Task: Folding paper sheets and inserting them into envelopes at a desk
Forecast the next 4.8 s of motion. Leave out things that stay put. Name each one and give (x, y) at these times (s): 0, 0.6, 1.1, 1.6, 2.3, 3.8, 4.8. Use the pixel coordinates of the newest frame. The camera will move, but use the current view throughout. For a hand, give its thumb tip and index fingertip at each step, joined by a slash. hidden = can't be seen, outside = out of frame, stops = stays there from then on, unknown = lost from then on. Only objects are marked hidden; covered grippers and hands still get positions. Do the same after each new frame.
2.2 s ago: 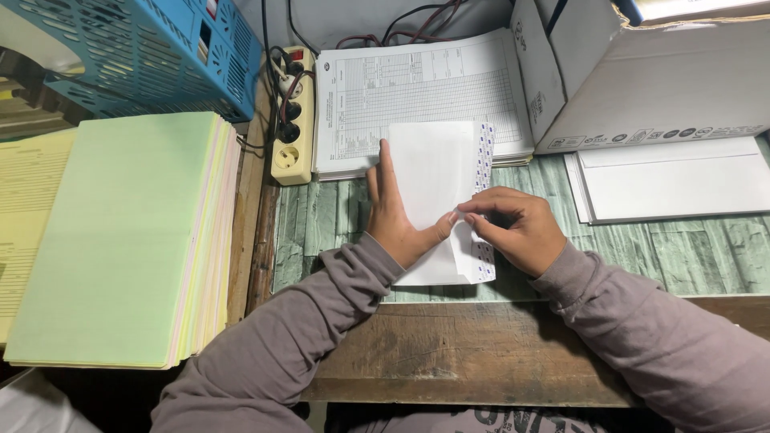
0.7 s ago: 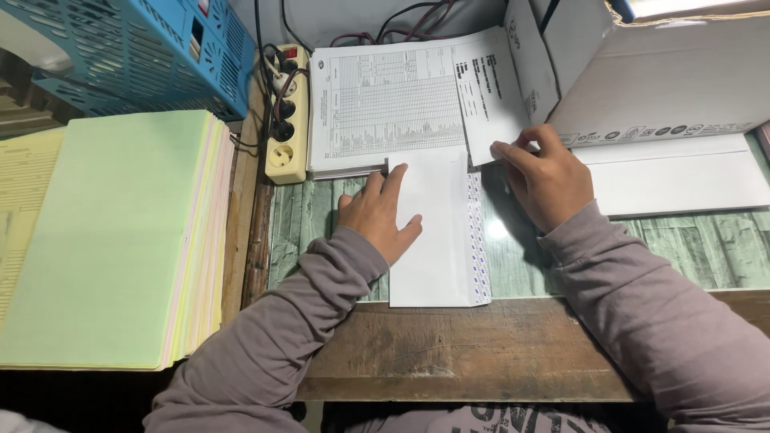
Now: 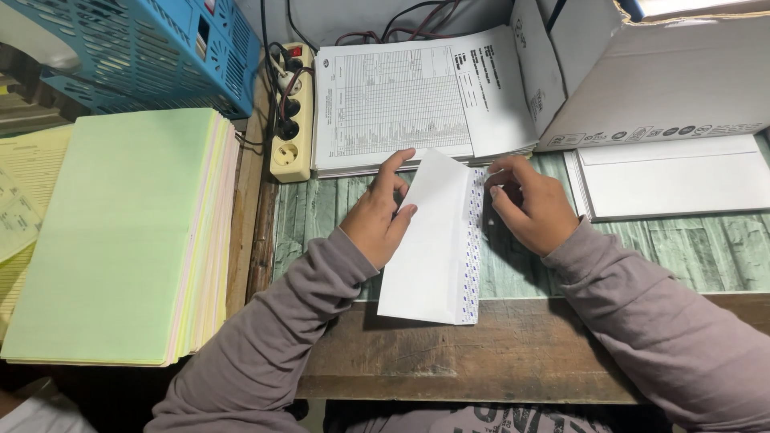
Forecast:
white envelope: (431, 238) (407, 249) (330, 259) (310, 255) (312, 242) stops
white envelope: (675, 177) (675, 177) (675, 177) (675, 177) (681, 177) (471, 196) (469, 195)
left hand: (409, 209)/(409, 152) (454, 271)/(440, 209) (372, 257)/(356, 221) (357, 230)/(332, 217) (437, 281)/(441, 266) (468, 224)/(458, 262) (442, 213)/(446, 205)
right hand: (497, 189)/(491, 169) (467, 245)/(442, 238) (464, 236)/(443, 225) (464, 239)/(446, 229) (638, 234)/(637, 150) (478, 251)/(467, 208) (483, 243)/(479, 195)

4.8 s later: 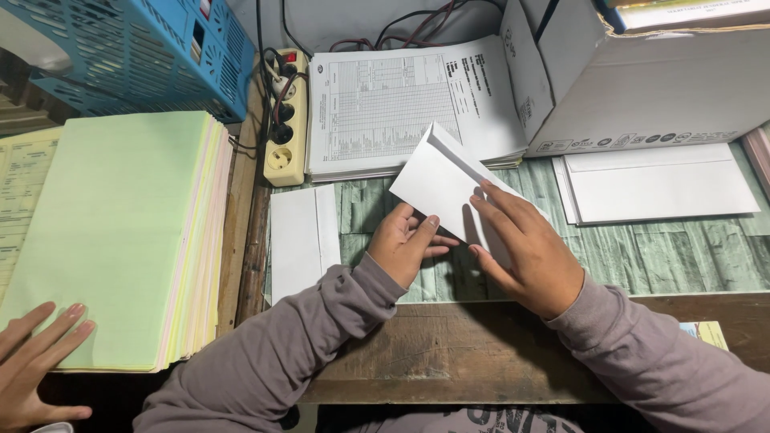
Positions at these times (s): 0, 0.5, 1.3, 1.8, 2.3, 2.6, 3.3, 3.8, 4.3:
white envelope: (460, 198) (462, 203) (449, 241) (430, 227) (426, 233) (428, 237) (428, 233) (429, 235) (429, 216)
folded printed form: hidden hidden (481, 223) (477, 226) (522, 147) (467, 99) (458, 128) (478, 101) (478, 102)
left hand: (434, 216)/(437, 208) (423, 212)/(431, 208) (473, 260)/(401, 155) (453, 239)/(387, 158) (451, 242)/(392, 159) (448, 244)/(405, 164) (444, 246)/(406, 166) (441, 242)/(406, 164) (395, 194)/(373, 139)
right hand: (474, 246)/(469, 198) (496, 229)/(499, 186) (482, 260)/(460, 238) (490, 226)/(485, 210) (567, 172)/(560, 141) (487, 100)/(483, 67) (488, 177)/(473, 168) (491, 165)/(477, 151) (477, 171)/(471, 136)

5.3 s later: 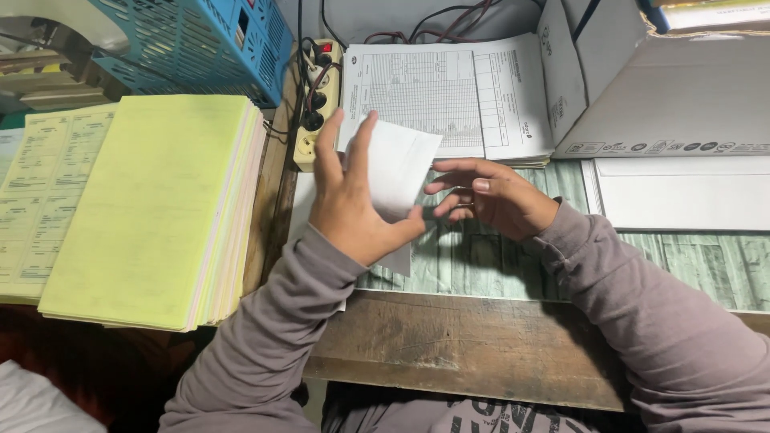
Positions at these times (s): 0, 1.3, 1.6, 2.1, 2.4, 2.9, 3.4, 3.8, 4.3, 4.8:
white envelope: (387, 192) (323, 238) (321, 237) (336, 232) (339, 231) (317, 238) stops
white envelope: (688, 194) (688, 194) (688, 194) (688, 194) (688, 194) (689, 190) (692, 200) (636, 183) (479, 222) (486, 230)
left hand: (416, 213)/(372, 111) (355, 226)/(318, 206) (356, 223)/(314, 197) (435, 299)/(420, 243) (394, 298)/(393, 248) (334, 305)/(345, 270) (447, 295)/(431, 258) (505, 301)/(505, 262) (464, 240)/(471, 259) (467, 230)/(463, 280)
right hand: (477, 185)/(434, 167) (443, 212)/(426, 195) (442, 218)/(425, 200) (627, 192)/(635, 183) (633, 207)/(635, 197) (650, 224)/(668, 183) (664, 249)/(667, 181) (659, 189)/(662, 189) (477, 272)/(469, 243) (507, 247)/(509, 200)

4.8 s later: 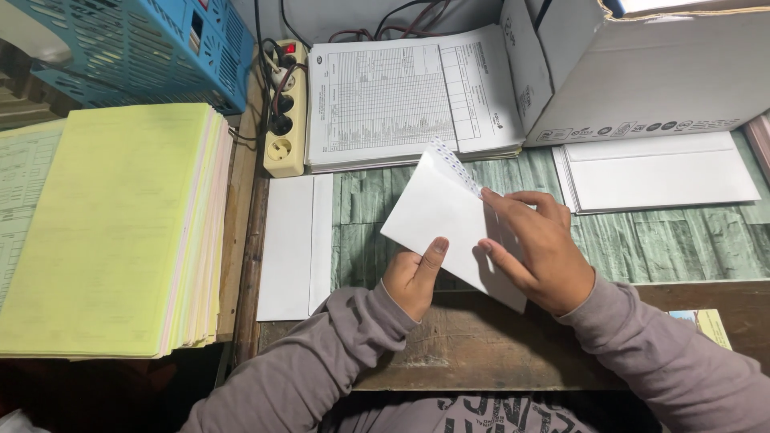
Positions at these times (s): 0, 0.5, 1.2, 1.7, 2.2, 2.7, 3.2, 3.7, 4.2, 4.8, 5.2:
white envelope: (463, 226) (463, 252) (450, 241) (454, 238) (401, 215) (388, 224) (390, 224) (402, 226) (402, 223) (381, 207) (359, 215)
folded sheet with grid table: hidden hidden (482, 225) (485, 223) (473, 219) (484, 185) (478, 88) (472, 117) (479, 90) stops
left hand: (445, 227)/(445, 277) (418, 212)/(425, 249) (472, 276)/(385, 180) (461, 264)/(394, 181) (415, 229)/(349, 166) (401, 239)/(349, 170) (400, 242)/(348, 169) (409, 246)/(364, 172) (408, 246)/(361, 172) (425, 232)/(361, 195) (400, 240)/(349, 196)
right hand: (486, 241)/(485, 194) (498, 243)/(486, 241) (479, 275)/(449, 239) (482, 258)/(465, 237) (515, 230)/(502, 203) (518, 214)/(499, 207) (502, 113)/(491, 86) (480, 204)/(449, 155) (487, 148)/(469, 134) (427, 223)/(395, 211) (443, 227)/(412, 172)

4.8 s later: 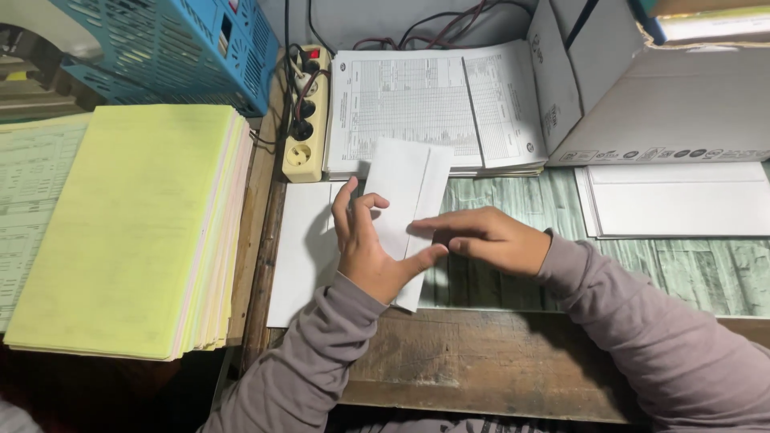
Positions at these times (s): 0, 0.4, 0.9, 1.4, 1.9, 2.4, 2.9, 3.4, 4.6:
white envelope: (403, 223) (383, 230) (302, 260) (310, 258) stops
white envelope: (681, 200) (681, 200) (681, 200) (681, 200) (681, 200) (681, 200) (681, 214) (677, 211) (504, 251)
left hand: (446, 251)/(382, 209) (421, 257)/(372, 211) (333, 274)/(297, 253) (343, 259)/(304, 233) (457, 297)/(418, 229) (497, 305)/(459, 290) (490, 295)/(462, 286) (486, 290)/(465, 282) (442, 232)/(439, 217)
right hand: (448, 241)/(415, 227) (465, 247)/(435, 188) (463, 199)/(443, 183) (456, 209)/(437, 196) (469, 218)/(455, 209) (641, 193)/(647, 177) (636, 216)/(645, 184) (631, 230)/(646, 186) (545, 218)/(520, 201)

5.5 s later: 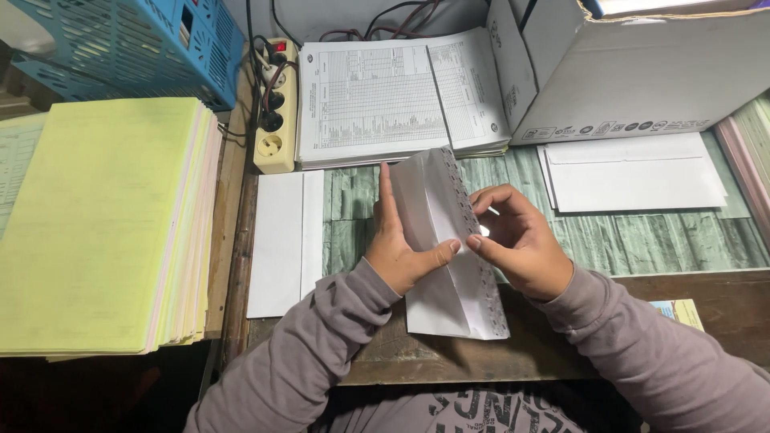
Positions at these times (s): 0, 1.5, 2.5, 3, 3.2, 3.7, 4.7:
white envelope: (445, 243) (443, 236) (399, 197) (395, 199) (389, 194) (393, 184) (373, 184)
folded faintly printed sheet: hidden (476, 221) (448, 176) (464, 128) (468, 80) (448, 95) (471, 87)
left hand: (464, 242)/(380, 158) (393, 193)/(385, 167) (390, 182)/(342, 157) (376, 193)/(344, 163) (370, 189)/(334, 156) (377, 186)/(334, 153) (400, 188)/(305, 144)
right hand: (469, 237)/(484, 214) (468, 225)/(470, 226) (487, 207)/(485, 192) (512, 139)/(507, 134) (509, 82)/(487, 75) (424, 163)/(417, 133) (419, 165)/(392, 169)

